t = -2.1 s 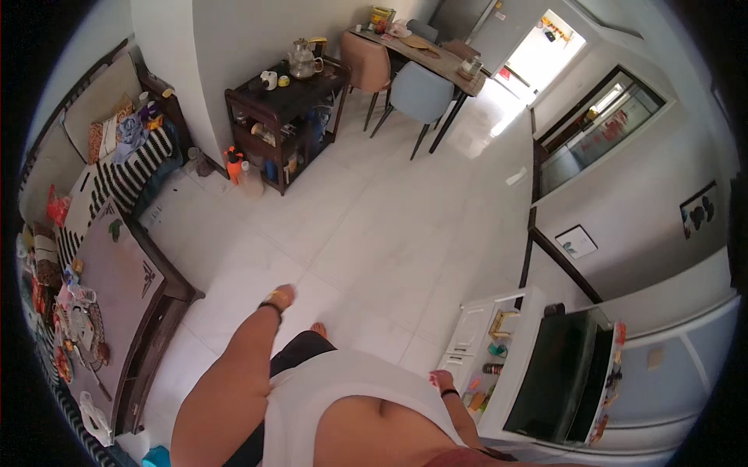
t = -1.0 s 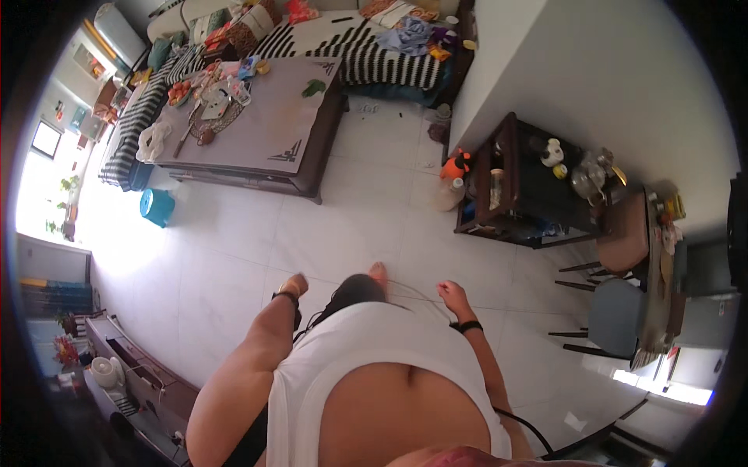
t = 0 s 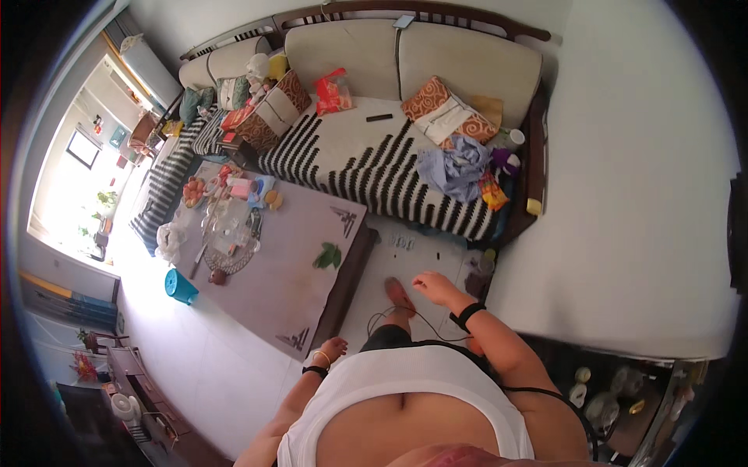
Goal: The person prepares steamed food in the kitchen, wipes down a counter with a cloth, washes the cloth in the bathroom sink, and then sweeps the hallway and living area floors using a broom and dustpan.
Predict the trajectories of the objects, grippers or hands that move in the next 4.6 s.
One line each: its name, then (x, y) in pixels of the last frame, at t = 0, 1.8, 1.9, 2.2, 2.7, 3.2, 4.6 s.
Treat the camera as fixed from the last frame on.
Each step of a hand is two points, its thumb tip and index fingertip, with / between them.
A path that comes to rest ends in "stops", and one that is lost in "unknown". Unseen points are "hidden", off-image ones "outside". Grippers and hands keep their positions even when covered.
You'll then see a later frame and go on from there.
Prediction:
left hand: (344, 343)/(346, 346) (440, 357)/(443, 358) (436, 360)/(439, 361) (428, 385)/(430, 385) (456, 388)/(458, 385) (455, 429)/(456, 424) outside
right hand: (417, 286)/(417, 283) (345, 294)/(344, 294) (341, 304)/(340, 304) (327, 383)/(326, 384) outside outside unknown

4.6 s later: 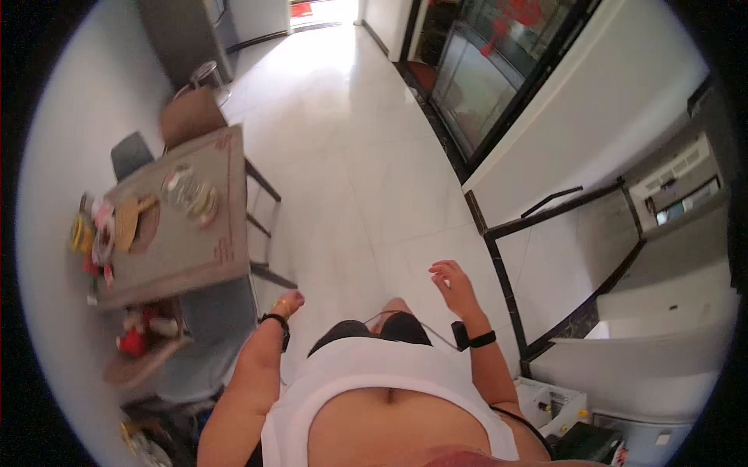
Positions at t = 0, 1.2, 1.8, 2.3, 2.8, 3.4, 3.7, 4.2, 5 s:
left hand: (291, 312)/(291, 312) (310, 95)/(307, 98) (300, 91)/(298, 92) (386, 37)/(386, 38) (468, 23)/(470, 22) (470, 0)/outside outside outside outside
right hand: (426, 283)/(425, 277) (399, 52)/(397, 50) (403, 14)/(401, 13) (434, 18)/(436, 16) (478, 24)/(481, 24) (484, 10)/(485, 9) (483, 9)/(482, 6) (471, 2)/(470, 0) (469, 1)/outside

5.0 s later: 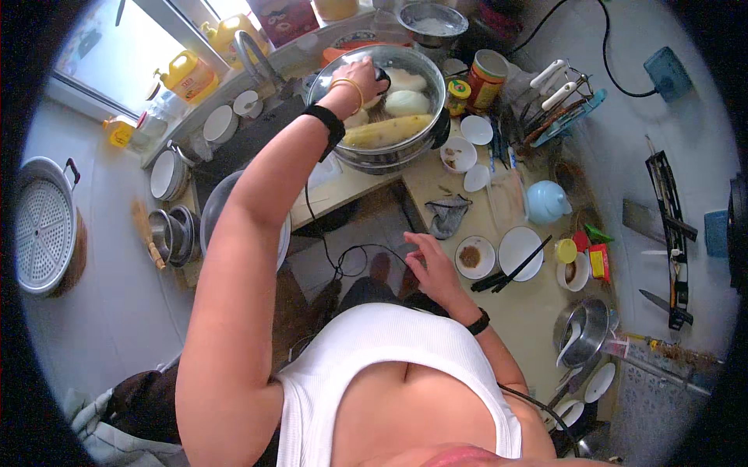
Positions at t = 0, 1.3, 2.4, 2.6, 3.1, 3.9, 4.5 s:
glass pot lid with black knob: (376, 93) (256, 54) (385, 96) stops
light green cloth: (519, 406) (519, 406) (519, 406) (519, 406) (519, 406) (507, 363) (498, 330)
left hand: (386, 80)/(366, 66) (229, 32)/(234, 42) (395, 89)/(376, 70) (385, 92)/(375, 65) (445, 304)/(473, 302) (473, 335)/(493, 327) (458, 322)/(474, 310)
right hand: (413, 260)/(411, 236) (394, 257)/(392, 233) (408, 268)/(411, 247) (402, 267)/(409, 245) (484, 353)/(507, 354) (488, 370)/(504, 361) (481, 342)/(488, 325)

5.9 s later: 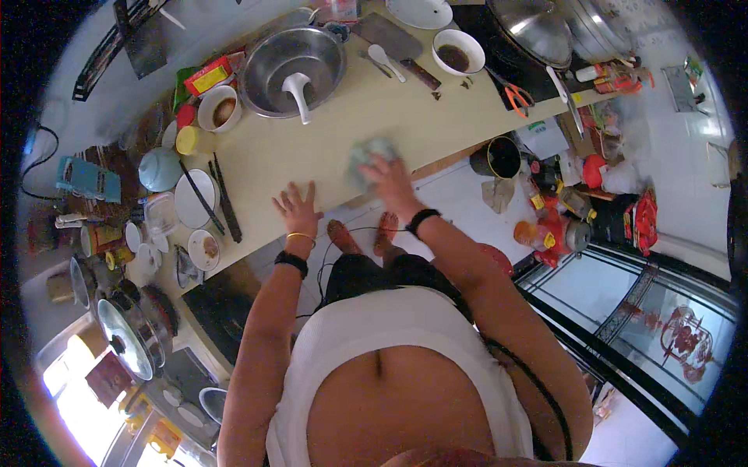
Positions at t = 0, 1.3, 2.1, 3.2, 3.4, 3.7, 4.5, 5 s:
light green cloth: (372, 161) (457, 100) (413, 124) (385, 131) (386, 172) (404, 116) (337, 125) (320, 140)
dark food scraps: (450, 90) (450, 90) (398, 136) (386, 158) (377, 180) (363, 211) (276, 245) (275, 255)
left hand: (320, 215)/(311, 183) (310, 220)/(303, 183) (308, 218)/(302, 180) (380, 188)/(393, 185) (401, 189)/(400, 183) (362, 202)/(366, 203) (284, 234)/(290, 229) (287, 244)/(294, 241)
right hand: (378, 184)/(363, 169) (452, 110)/(448, 98) (423, 136)/(409, 123) (400, 140)/(382, 141) (407, 179)/(387, 182) (406, 133)/(392, 118) (347, 143)/(332, 127) (329, 158)/(316, 144)

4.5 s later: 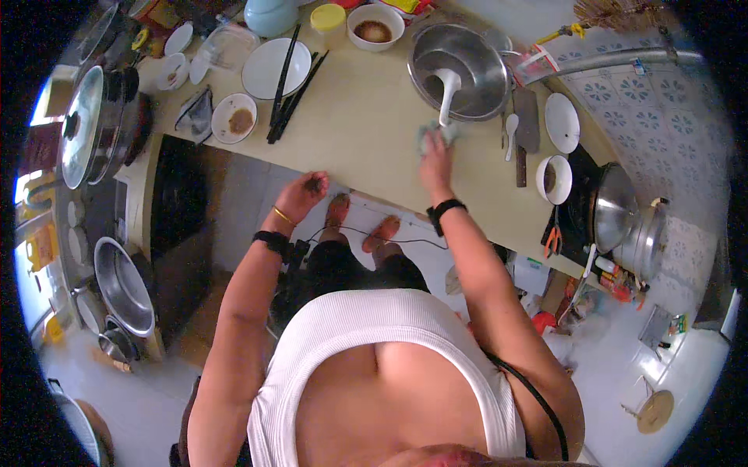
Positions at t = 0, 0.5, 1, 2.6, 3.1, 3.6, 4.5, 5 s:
light green cloth: (436, 138) (414, 134) (314, 124) (343, 131) (339, 124) (361, 81) (441, 189) (441, 189)
dark food scraps: (313, 184) (302, 193) (291, 184) (313, 178) (298, 172) (290, 180) (442, 257) (510, 273)
left hand: (310, 173)/(320, 175) (303, 184)/(312, 187) (291, 171)/(296, 176) (303, 167)/(323, 167) (282, 154)/(306, 155) (275, 161)/(301, 163) (453, 269)/(448, 263) (516, 284)/(512, 279)
right hand: (424, 155)/(428, 134) (403, 152)/(405, 132) (322, 139)/(310, 128) (370, 125)/(373, 125) (327, 150)/(326, 130) (343, 101)/(342, 83) (433, 340)/(450, 334) (419, 384)/(430, 386)

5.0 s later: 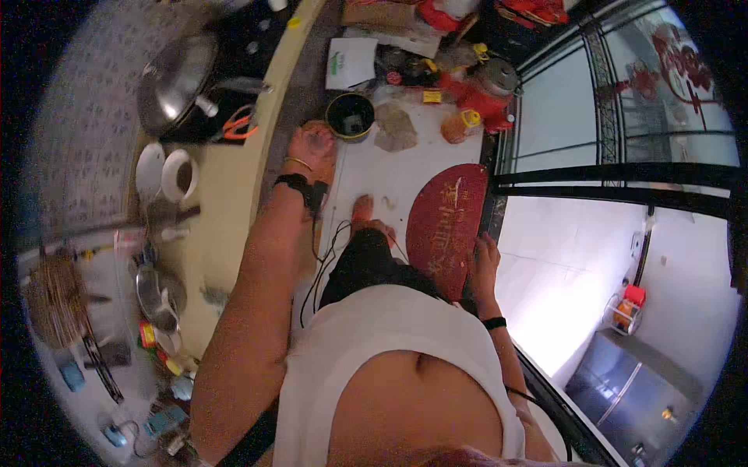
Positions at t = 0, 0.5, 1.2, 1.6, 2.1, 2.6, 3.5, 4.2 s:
left hand: (318, 136)/(321, 135) (338, 126)/(336, 115) (529, 245)/(526, 241) (569, 240)/(567, 238) (594, 198)/(591, 194) (582, 145)/(579, 145) (600, 46)/(596, 45) (561, 64)/(558, 66)
right hand: (469, 254)/(477, 237) (494, 270)/(506, 262) (533, 312)/(537, 314) (589, 298)/(592, 296) (599, 321)/(600, 321) (652, 197)/(651, 195) (647, 86)/(645, 85) outside

